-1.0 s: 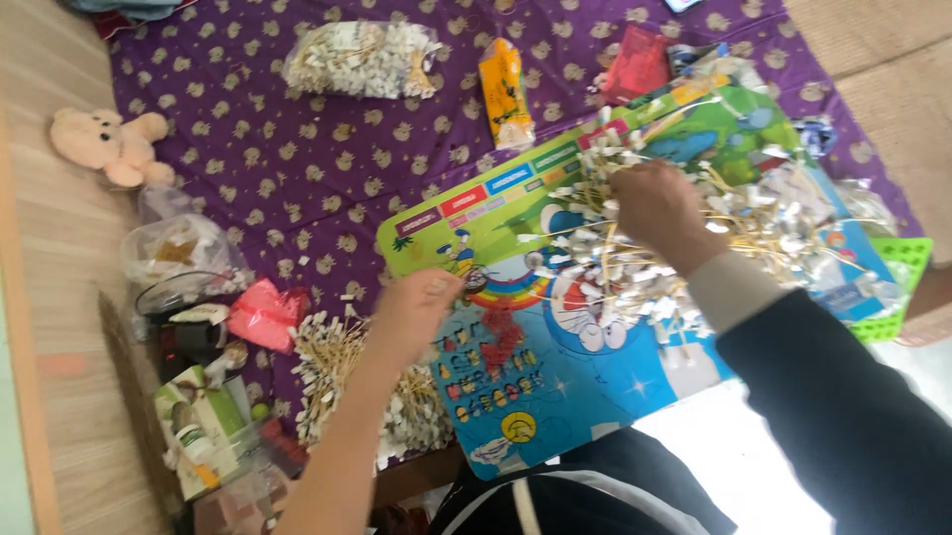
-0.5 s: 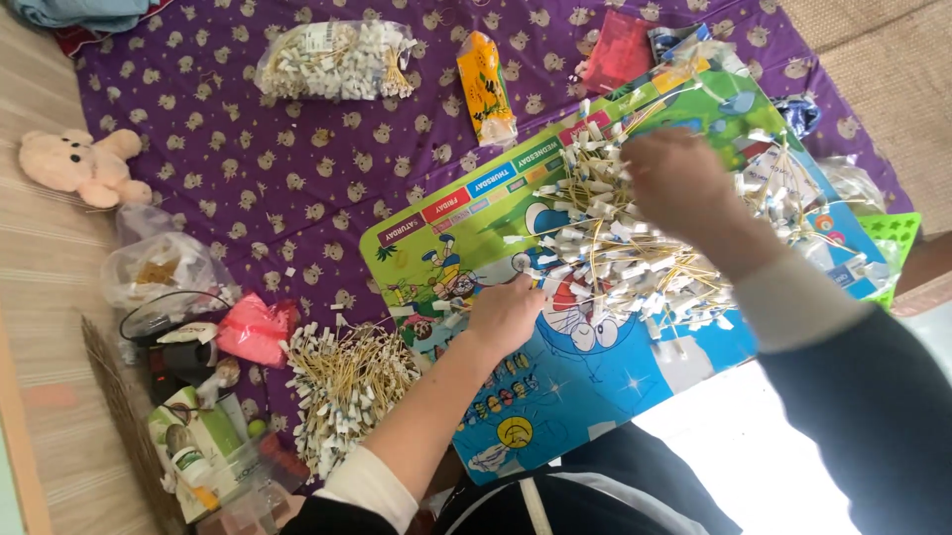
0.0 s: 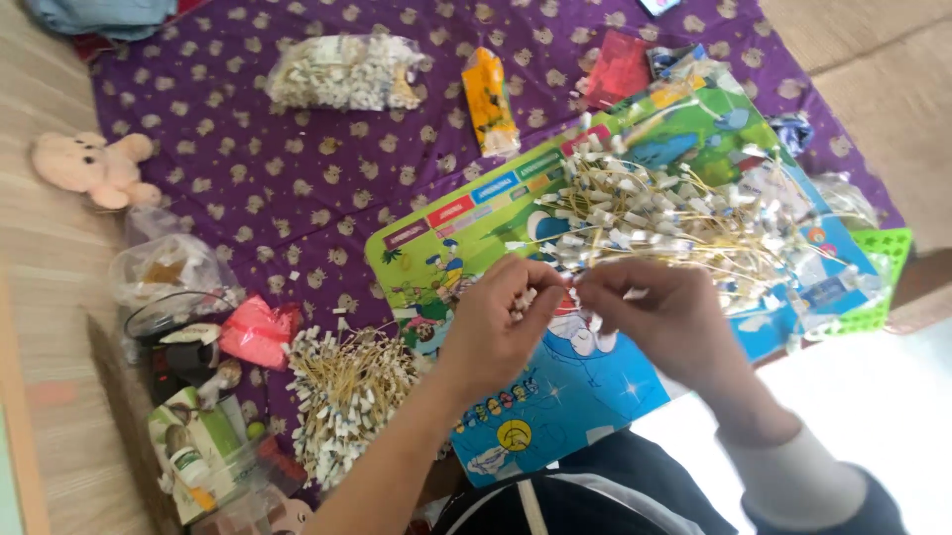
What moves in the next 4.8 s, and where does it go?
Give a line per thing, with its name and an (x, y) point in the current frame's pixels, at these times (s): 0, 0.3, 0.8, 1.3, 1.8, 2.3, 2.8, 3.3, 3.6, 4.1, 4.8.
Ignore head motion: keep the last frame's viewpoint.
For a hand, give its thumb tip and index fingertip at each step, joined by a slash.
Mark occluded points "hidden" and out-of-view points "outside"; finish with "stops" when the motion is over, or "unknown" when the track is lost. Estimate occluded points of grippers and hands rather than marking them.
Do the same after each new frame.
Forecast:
small bunch of yellow wires with white connectors: (521, 305) (518, 349) (531, 385) (532, 402) (483, 349) (427, 311) (380, 279) (395, 322) (463, 321) (466, 326) (476, 390)
yellow wire with white connectors: (574, 294) (565, 320) (573, 351) (573, 361) hidden hidden hidden hidden hidden hidden hidden
yellow wire with white connectors: hidden hidden hidden hidden hidden hidden (467, 267) (494, 319) (514, 370) (502, 340) (532, 349)
left hand: (560, 291)/(562, 288) (562, 331)/(569, 323) (565, 368)/(575, 354) (563, 375)/(580, 363) (511, 371)/(530, 338) (431, 297)/(441, 291) (423, 266)/(429, 266) (426, 313)/(435, 335) (463, 315)/(465, 322) (495, 311)/(501, 314) (526, 355)/(534, 351)
right hand: (584, 296)/(580, 292) (568, 322)/(559, 326) (583, 357)/(567, 358) (576, 362)/(559, 368) (560, 336)/(542, 341) (524, 245)/(510, 240) (528, 251)/(510, 256) (543, 310)/(534, 308) (541, 355)/(537, 349) (515, 324)/(510, 327) (535, 348)/(526, 351)

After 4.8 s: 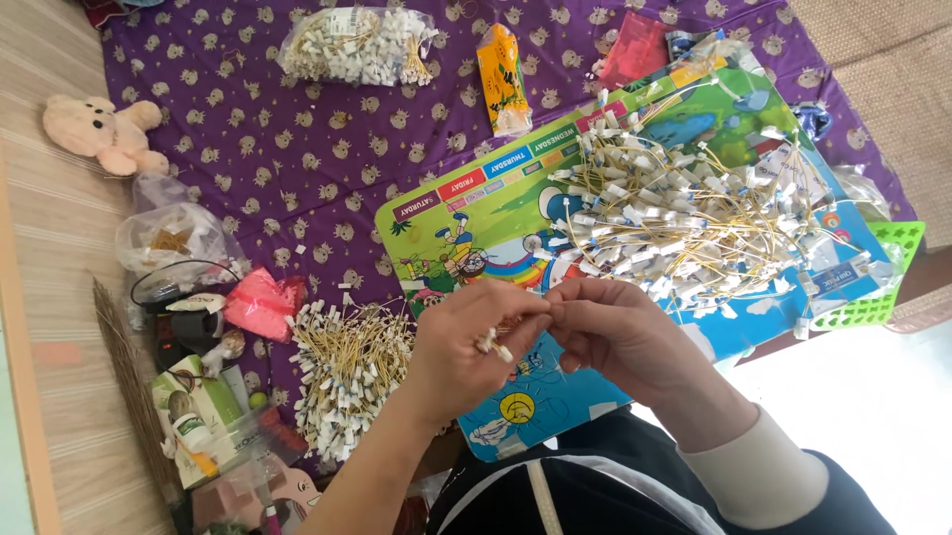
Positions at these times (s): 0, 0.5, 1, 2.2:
small bunch of yellow wires with white connectors: (492, 343) (481, 329) (499, 353) (458, 295)
yellow wire with white connectors: (547, 309) (546, 312) (554, 324) (520, 296)
left hand: (544, 311)/(553, 306) (534, 307)/(542, 300) (549, 324)/(564, 318) (510, 294)/(523, 297)
right hand: (549, 311)/(539, 315) (561, 315)/(546, 315) (559, 323)/(548, 331) (534, 298)/(525, 307)

